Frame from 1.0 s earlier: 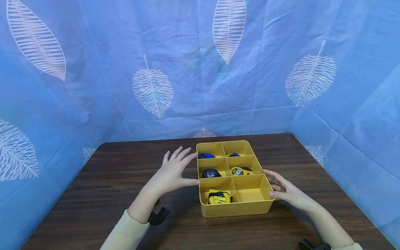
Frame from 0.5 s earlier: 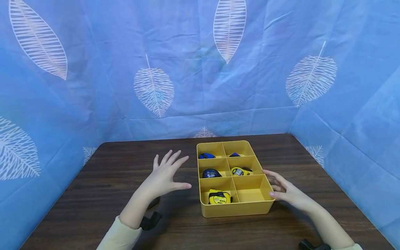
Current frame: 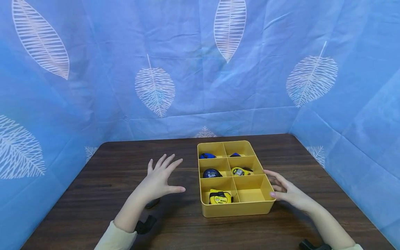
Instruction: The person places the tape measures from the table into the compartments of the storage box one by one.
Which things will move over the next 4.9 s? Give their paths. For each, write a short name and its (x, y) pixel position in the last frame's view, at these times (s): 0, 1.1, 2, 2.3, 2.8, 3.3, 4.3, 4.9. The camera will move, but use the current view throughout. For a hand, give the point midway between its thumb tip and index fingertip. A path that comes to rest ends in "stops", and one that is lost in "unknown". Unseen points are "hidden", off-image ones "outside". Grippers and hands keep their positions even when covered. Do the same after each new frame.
dark gray tape measure: (151, 199) (151, 199) (151, 199) (151, 199) (151, 199) (148, 195) (149, 193) (150, 186)
left hand: (188, 173) (166, 175) (161, 184) (160, 187) (160, 193) (158, 197) (158, 197) (160, 188)

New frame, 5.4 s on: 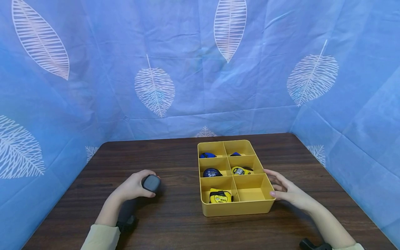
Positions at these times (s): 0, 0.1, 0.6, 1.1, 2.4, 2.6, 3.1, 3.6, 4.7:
dark gray tape measure: (151, 183) (152, 183) (154, 179) (154, 176) (161, 173) (164, 173) (170, 173) (178, 174) (196, 171)
left hand: (161, 185) (162, 185) (164, 181) (165, 177) (172, 174) (175, 174) (182, 174) (189, 175) (208, 172)

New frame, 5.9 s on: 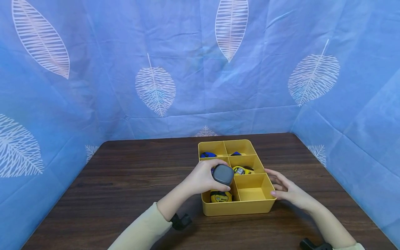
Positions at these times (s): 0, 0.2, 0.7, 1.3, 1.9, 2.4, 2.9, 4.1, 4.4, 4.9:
dark gray tape measure: (223, 174) (227, 176) (237, 177) (245, 182) (249, 184) (249, 185) (250, 187) (252, 190) stops
left hand: (234, 177) (238, 178) (248, 180) (256, 186) (259, 187) (259, 188) (259, 188) (262, 192) stops

